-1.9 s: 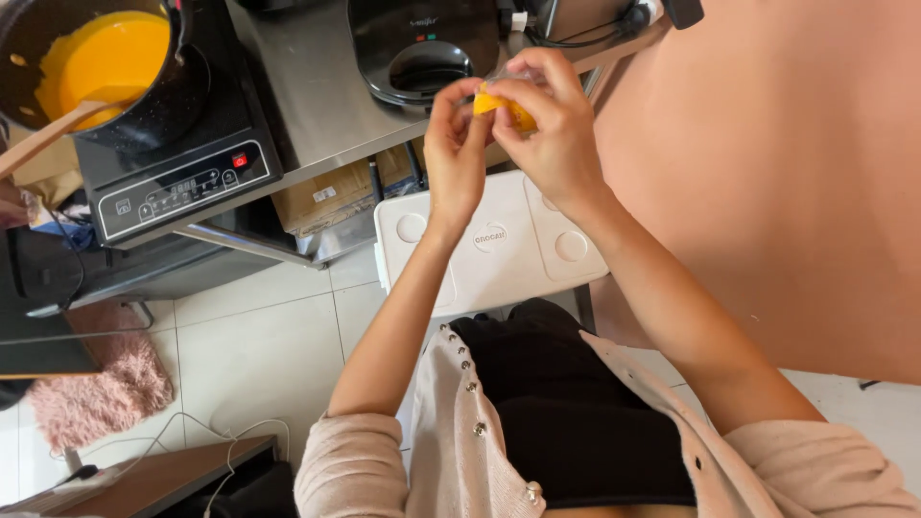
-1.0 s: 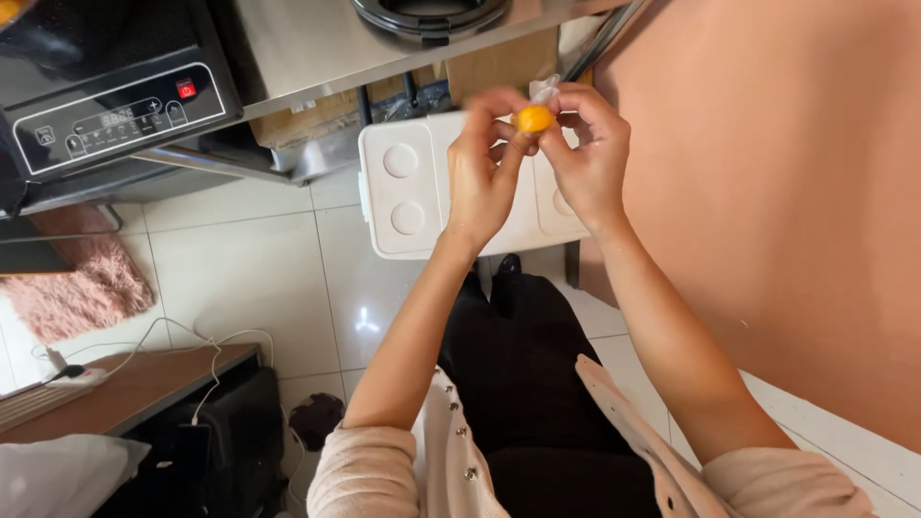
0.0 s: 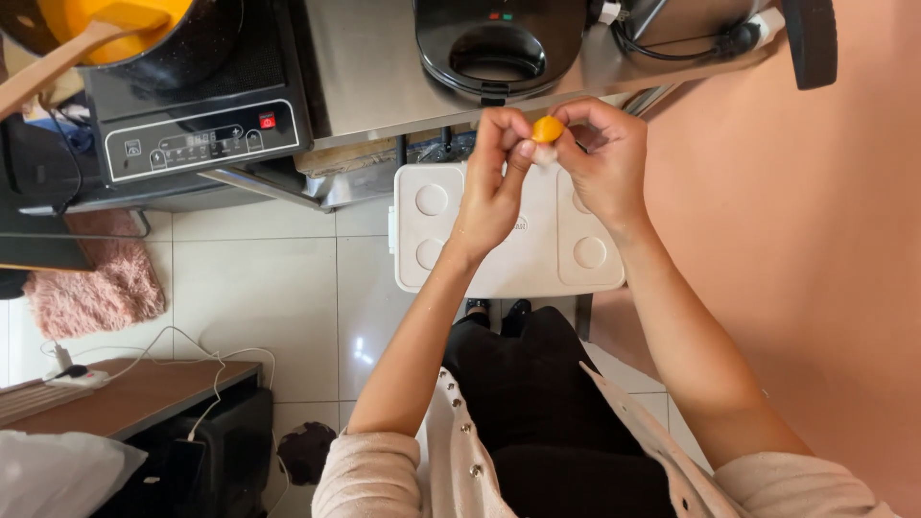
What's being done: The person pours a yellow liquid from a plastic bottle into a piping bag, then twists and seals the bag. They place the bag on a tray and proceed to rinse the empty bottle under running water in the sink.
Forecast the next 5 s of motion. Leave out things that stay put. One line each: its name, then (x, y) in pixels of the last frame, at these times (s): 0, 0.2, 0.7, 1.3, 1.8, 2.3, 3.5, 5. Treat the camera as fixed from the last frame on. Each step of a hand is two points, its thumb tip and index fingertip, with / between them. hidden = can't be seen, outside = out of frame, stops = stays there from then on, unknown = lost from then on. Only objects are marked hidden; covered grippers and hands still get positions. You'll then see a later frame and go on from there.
piping bag with yellow filling: (547, 132) (530, 117) (520, 170) (543, 162) (512, 181) (494, 261) (497, 241) (536, 264)
left hand: (535, 142)/(529, 131) (522, 131)/(513, 115) (508, 144)/(519, 124) (537, 163)/(532, 153) (513, 181)/(510, 186) (517, 255)/(501, 249) (500, 247)/(492, 239) (539, 311)/(532, 287)
right hand: (553, 131)/(555, 122) (550, 122)/(559, 101) (518, 148)/(525, 145) (558, 165)/(573, 141) (530, 195)/(543, 184) (533, 243)/(547, 226) (539, 242)/(545, 224) (561, 316)/(588, 300)

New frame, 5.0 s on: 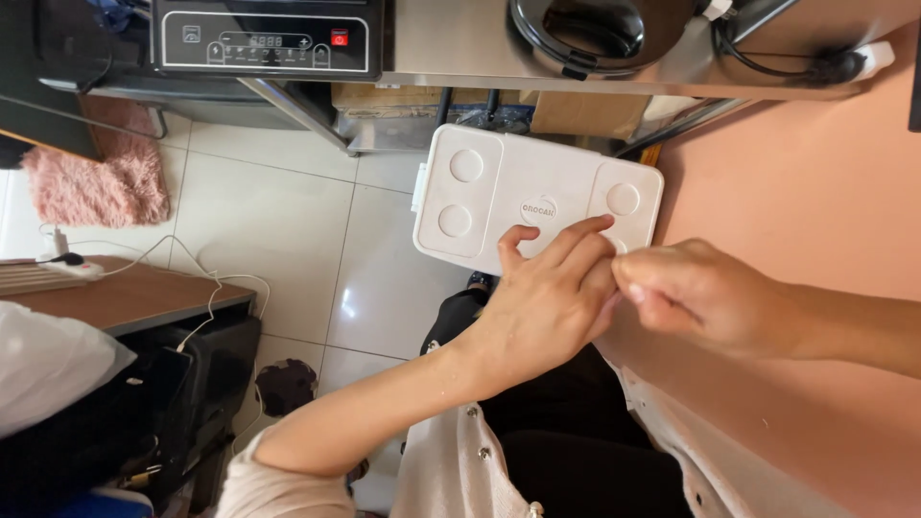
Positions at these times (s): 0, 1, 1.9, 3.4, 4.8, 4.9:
piping bag with yellow filling: (616, 250) (563, 236) (545, 292) (556, 239) (586, 211) (587, 213)
left hand: (609, 298)/(608, 273) (556, 239)/(558, 215) (567, 284)/(577, 277) (555, 244)/(561, 217) (588, 220)/(590, 196) (588, 222)/(588, 206)
right hand: (629, 307)/(660, 297) (575, 254)/(584, 216) (594, 258)/(588, 284) (559, 247)/(584, 245) (600, 194)/(593, 233) (603, 193)/(604, 233)

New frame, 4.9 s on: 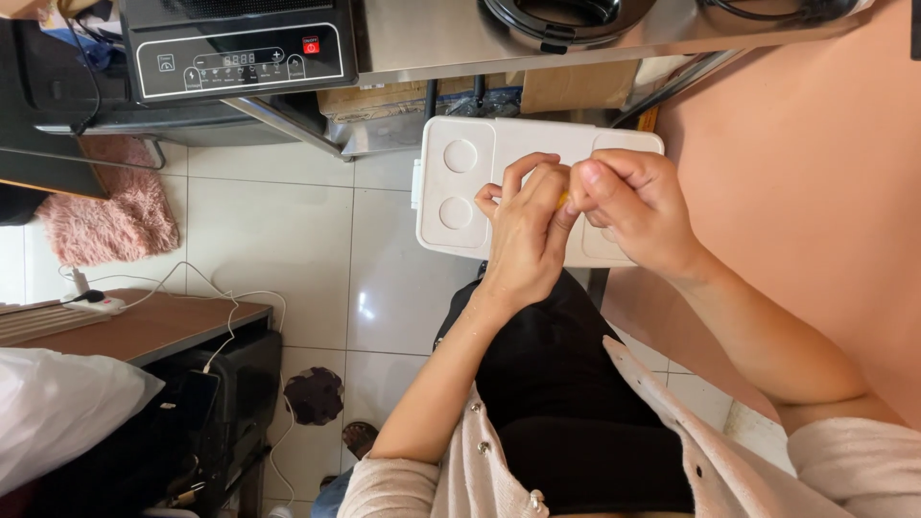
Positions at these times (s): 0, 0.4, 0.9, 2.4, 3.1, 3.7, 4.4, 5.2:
piping bag with yellow filling: (563, 199) (592, 162) outside outside outside hidden hidden hidden
left hand: (581, 203)/(580, 186) (575, 185)/(553, 126) (574, 87)/(566, 36) (384, 23)/(395, 18) (721, 417)/(749, 426) outside outside outside
right hand: (593, 171)/(599, 212) (597, 133)/(608, 167) outside outside (667, 436)/(692, 414) outside outside outside

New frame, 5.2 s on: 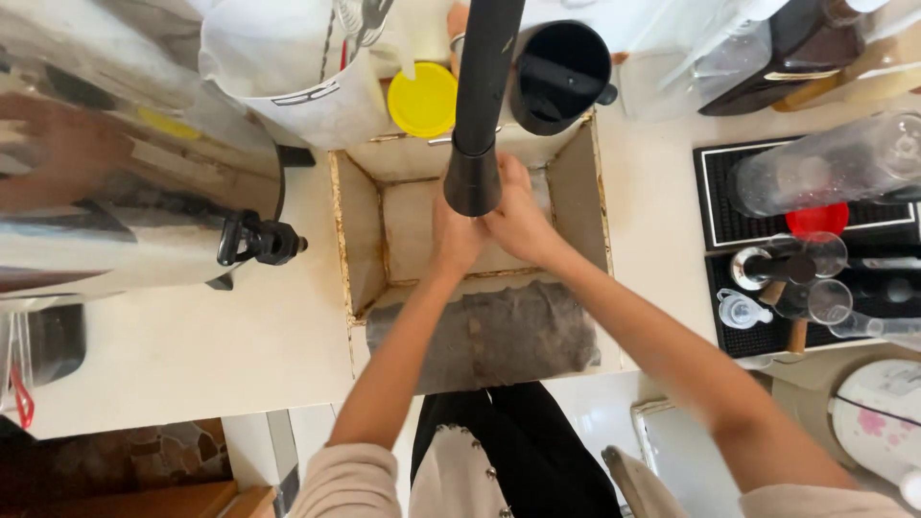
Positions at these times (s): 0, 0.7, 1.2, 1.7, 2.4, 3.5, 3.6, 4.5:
translucent white plastic squeeze bottle: (416, 213) (411, 199) (427, 194) (429, 191) (424, 208) (425, 215) (428, 211) (458, 202)
left hand: (503, 207)/(488, 176) (457, 190)/(417, 152) (456, 195)/(423, 155) (465, 200)/(443, 150) (469, 220)/(434, 178) (478, 236)/(459, 185) (477, 235)/(453, 181) (485, 221)/(442, 170)
right hand: (479, 201)/(487, 159) (451, 197)/(448, 180) (458, 213)/(458, 209) (472, 215)/(469, 194) (446, 231)/(451, 216) (483, 237)/(476, 231) (484, 223)/(479, 214) (476, 226)/(463, 204)

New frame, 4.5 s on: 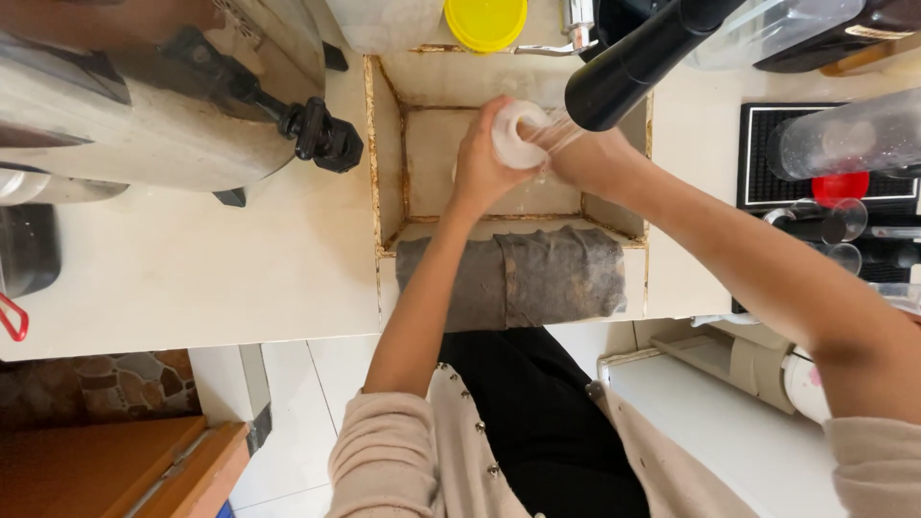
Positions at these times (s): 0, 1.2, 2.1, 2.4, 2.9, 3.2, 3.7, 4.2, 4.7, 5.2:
translucent white plastic squeeze bottle: (515, 137) (521, 156) (491, 168) (535, 145) (500, 165) (509, 166) (537, 130) (508, 145) (486, 142) (488, 144)
frosted plastic cocktail shaker: (50, 189) (50, 189) (50, 189) (50, 189) (50, 189) (50, 189) (50, 189) (50, 189) (50, 189) outside
left hand: (540, 160)/(505, 97) (488, 172)/(447, 102) (480, 216)/(453, 154) (544, 186)/(541, 120) (434, 191)/(406, 168) (552, 196)/(510, 116) (553, 155)/(515, 91) (510, 187)/(469, 118) (165, 204)/(89, 210) (113, 165)/outside
right hand: (533, 165)/(519, 140) (529, 176)/(539, 120) (527, 120)/(502, 132) (517, 110)/(497, 109) (561, 149)/(551, 90) (520, 180)/(510, 114) (510, 163)/(551, 76) (503, 175)/(520, 98) (495, 157)/(516, 90) (510, 170)/(514, 95)

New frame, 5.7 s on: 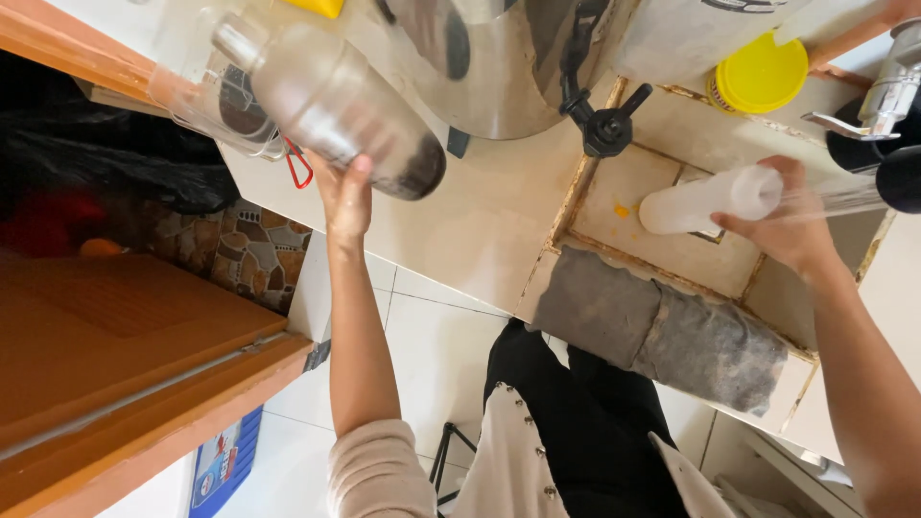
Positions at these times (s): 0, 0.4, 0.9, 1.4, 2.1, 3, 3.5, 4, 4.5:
translucent white plastic squeeze bottle: (711, 200) (716, 206) (716, 207) (728, 200) (706, 196) (734, 195) (711, 195) (713, 195) (679, 202)
frosted plastic cocktail shaker: (334, 108) (302, 110) (214, 145) (233, 171) (329, 149) (356, 89) (339, 99) (351, 102) (351, 102)
left hand: (375, 159)/(299, 107) (319, 168)/(267, 120) (288, 158)/(149, 157) (311, 188)/(170, 184) (385, 186)/(248, 160) (401, 109)/(308, 106) (389, 119)/(291, 126) (519, 246)/(483, 200) (588, 238)/(598, 202)
right hand: (718, 217)/(770, 168) (726, 226)/(776, 179) (730, 220)/(787, 181) (735, 215)/(785, 177) (757, 206)/(761, 199) (765, 216)/(805, 185) (749, 193)/(792, 179) (755, 223)/(778, 208) (749, 217)/(752, 213)

